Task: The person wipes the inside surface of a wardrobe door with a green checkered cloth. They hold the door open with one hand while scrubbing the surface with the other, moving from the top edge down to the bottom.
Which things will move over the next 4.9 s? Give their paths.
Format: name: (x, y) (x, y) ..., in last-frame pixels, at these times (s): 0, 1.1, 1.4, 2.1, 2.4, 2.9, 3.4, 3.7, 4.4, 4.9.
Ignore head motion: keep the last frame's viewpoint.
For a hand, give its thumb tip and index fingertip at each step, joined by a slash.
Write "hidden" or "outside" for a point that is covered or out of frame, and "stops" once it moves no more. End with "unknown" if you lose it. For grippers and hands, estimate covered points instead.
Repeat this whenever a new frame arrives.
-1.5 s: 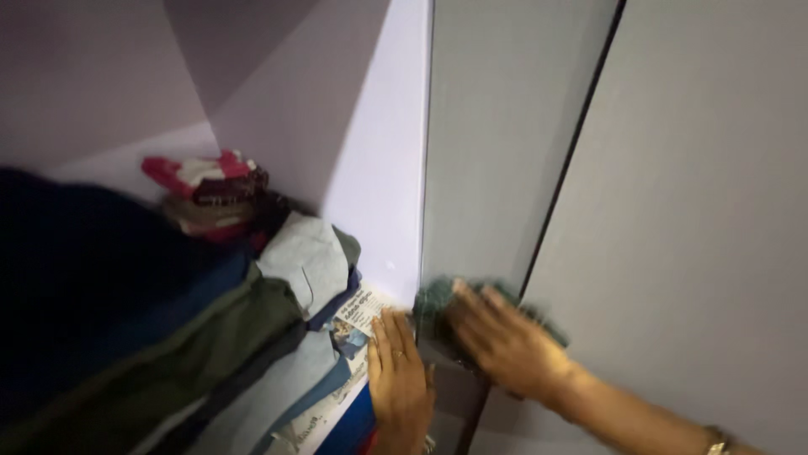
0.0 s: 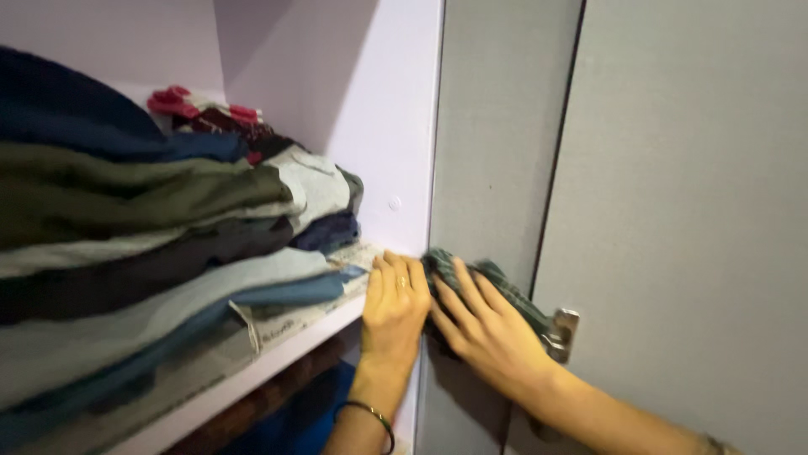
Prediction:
green checkered cloth: (482, 303) (507, 171) (518, 288) (672, 161) (709, 70) outside outside outside outside outside
left hand: (400, 270)/(394, 253) (404, 288)/(396, 252) (408, 294)/(398, 255) (410, 313)/(400, 257) (439, 293)/(429, 227) (492, 256)/(524, 179) (611, 232)/(674, 158) (698, 212)/(719, 137) (736, 264)/(760, 177) (708, 277)/(729, 204)
right hand: (459, 330)/(438, 290) (489, 176)/(449, 123) (502, 311)/(469, 281) (682, 174)/(602, 129) (679, 107)/(616, 51) outside outside outside outside outside

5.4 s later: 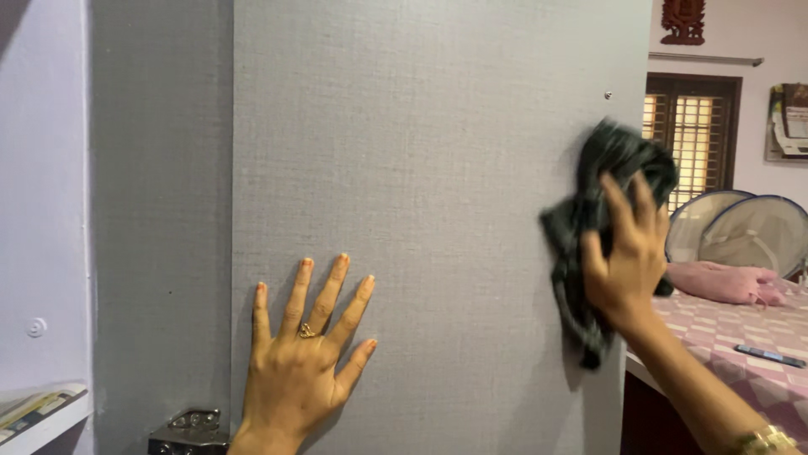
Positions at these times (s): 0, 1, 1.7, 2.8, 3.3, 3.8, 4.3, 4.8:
green checkered cloth: (609, 230) (375, 334) (325, 366) (450, 371) (575, 280) (607, 310) (600, 324) (587, 399)
left hand: (373, 344)/(371, 285) (257, 432)/(232, 428) (239, 451)/(228, 438) (240, 413)/(203, 397) (401, 355)/(363, 291) (430, 358)/(407, 291) (430, 360)/(407, 295) (428, 363)/(407, 299)
right hand: (586, 237)/(597, 184) (377, 391)/(318, 367) (324, 428)/(264, 406) (444, 413)/(399, 372) (564, 283)/(570, 223) (598, 315)/(619, 259) (594, 320)/(623, 267) (570, 406)/(585, 351)

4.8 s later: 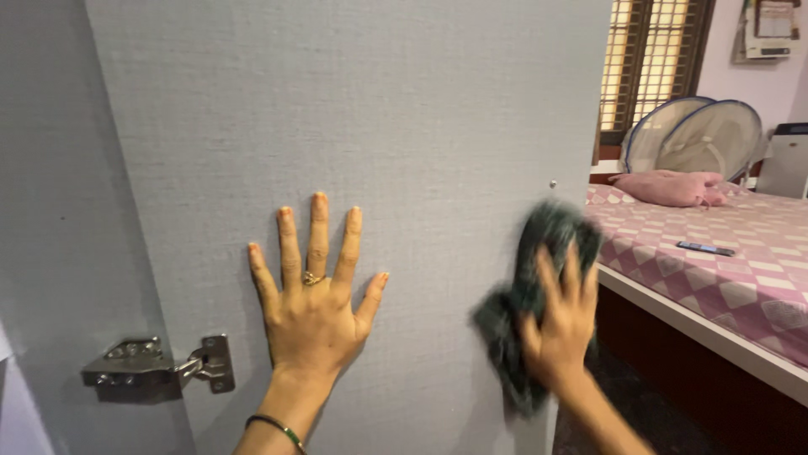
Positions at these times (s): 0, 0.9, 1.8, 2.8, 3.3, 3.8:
green checkered cloth: (540, 297) (369, 305) (237, 399) outside outside (271, 413)
left hand: (383, 276)/(355, 212) (142, 364)/(134, 355) (56, 416)/(133, 361) (61, 431)/(124, 354) (57, 438)/(116, 359) (62, 437)/(115, 357)
right hand: (524, 305)/(540, 252) (346, 336)/(327, 278) outside/(174, 416) outside outside (261, 421)/(223, 386)

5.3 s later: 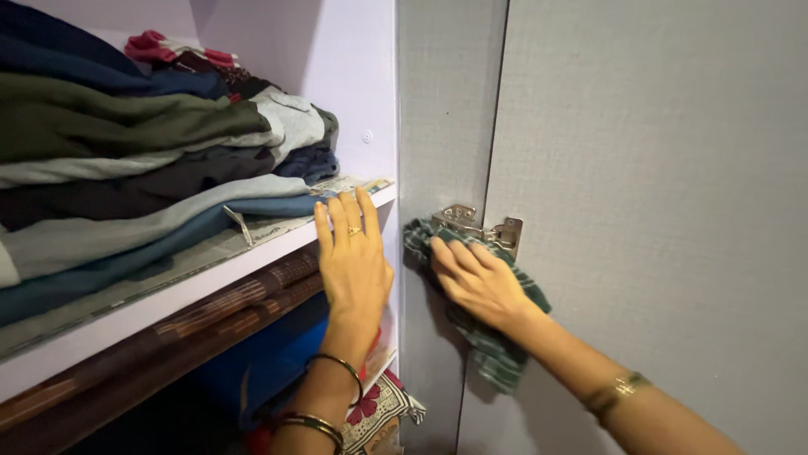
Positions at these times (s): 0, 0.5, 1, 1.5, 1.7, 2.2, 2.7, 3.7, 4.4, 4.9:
green checkered cloth: (480, 291) (476, 353) (557, 330) (702, 224) (602, 315) outside (735, 297) (799, 445) (638, 403) (638, 349)
left hand: (373, 246)/(357, 186) (362, 252)/(357, 191) (410, 245)/(389, 196) (472, 274)/(469, 219) (470, 270)/(469, 218) (493, 264)/(468, 218) (498, 263)/(469, 221) (511, 266)/(463, 223) (497, 265)/(468, 222) (479, 251)/(472, 222)
right hand: (453, 281)/(442, 257) (474, 358)/(455, 337) (521, 338)/(544, 309) (711, 234)/(735, 165) (579, 324)/(556, 276) outside (704, 286)/(735, 227) (775, 411)/outside (620, 408)/(595, 362) (612, 342)/(631, 292)

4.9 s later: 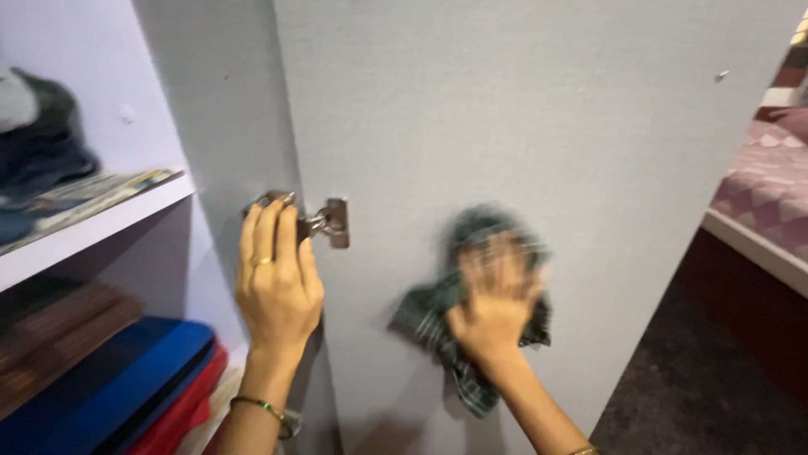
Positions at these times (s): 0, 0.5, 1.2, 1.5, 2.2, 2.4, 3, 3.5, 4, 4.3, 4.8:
green checkered cloth: (477, 301) (458, 254) (395, 344) (424, 363) (331, 363) (325, 335) (330, 397) outside (324, 435) (324, 449) outside
left hand: (305, 239)/(290, 207) (275, 237)/(283, 209) (285, 242)/(286, 211) (264, 333)/(235, 295) (202, 323)/(214, 299) (203, 324)/(225, 300) (237, 334)/(253, 331) (276, 452)/(268, 421) (229, 440)/(233, 422) outside/(238, 437) outside/(257, 442)
right hand: (458, 299)/(464, 250) (436, 242)/(459, 190) (368, 355)/(377, 320) (415, 366)/(393, 342) (296, 370)/(252, 355) (294, 330)/(245, 313) (323, 395)/(299, 371) outside/(309, 439) (310, 442)/(286, 419) (313, 448)/(291, 420) outside

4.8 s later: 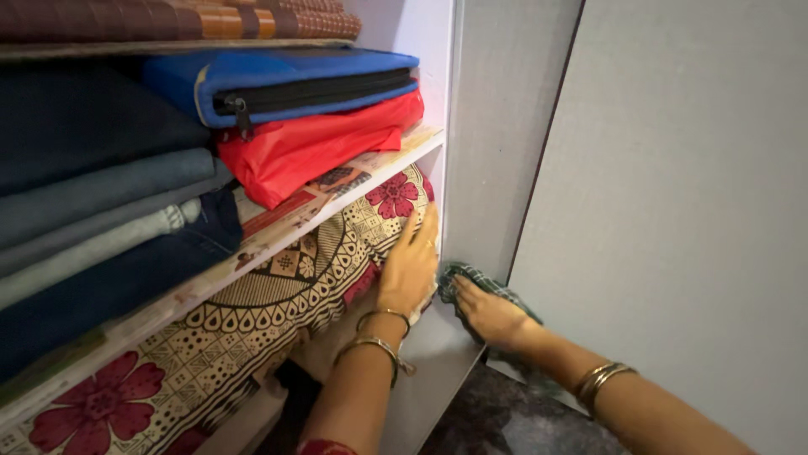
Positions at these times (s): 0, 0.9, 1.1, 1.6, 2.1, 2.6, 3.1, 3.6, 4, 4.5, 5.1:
green checkered cloth: (492, 313) (511, 320) (522, 326) (490, 325) (516, 262) (512, 316) (485, 239) (694, 50) (667, 33) outside outside
left hand: (433, 260)/(428, 228) (428, 285)/(429, 263) (428, 284)/(429, 260) (430, 283)/(428, 262) (439, 281)/(443, 263) (436, 267)/(437, 231) (443, 253)/(444, 242) (513, 90)/(522, 46) outside outside outside
right hand: (476, 316)/(459, 287) (495, 341)/(477, 303) (515, 351)/(487, 317) (464, 330)/(452, 299) (505, 257)/(487, 231) (511, 308)/(491, 284) (473, 219)/(456, 184) (725, 17)/outside (595, 40)/outside outside outside

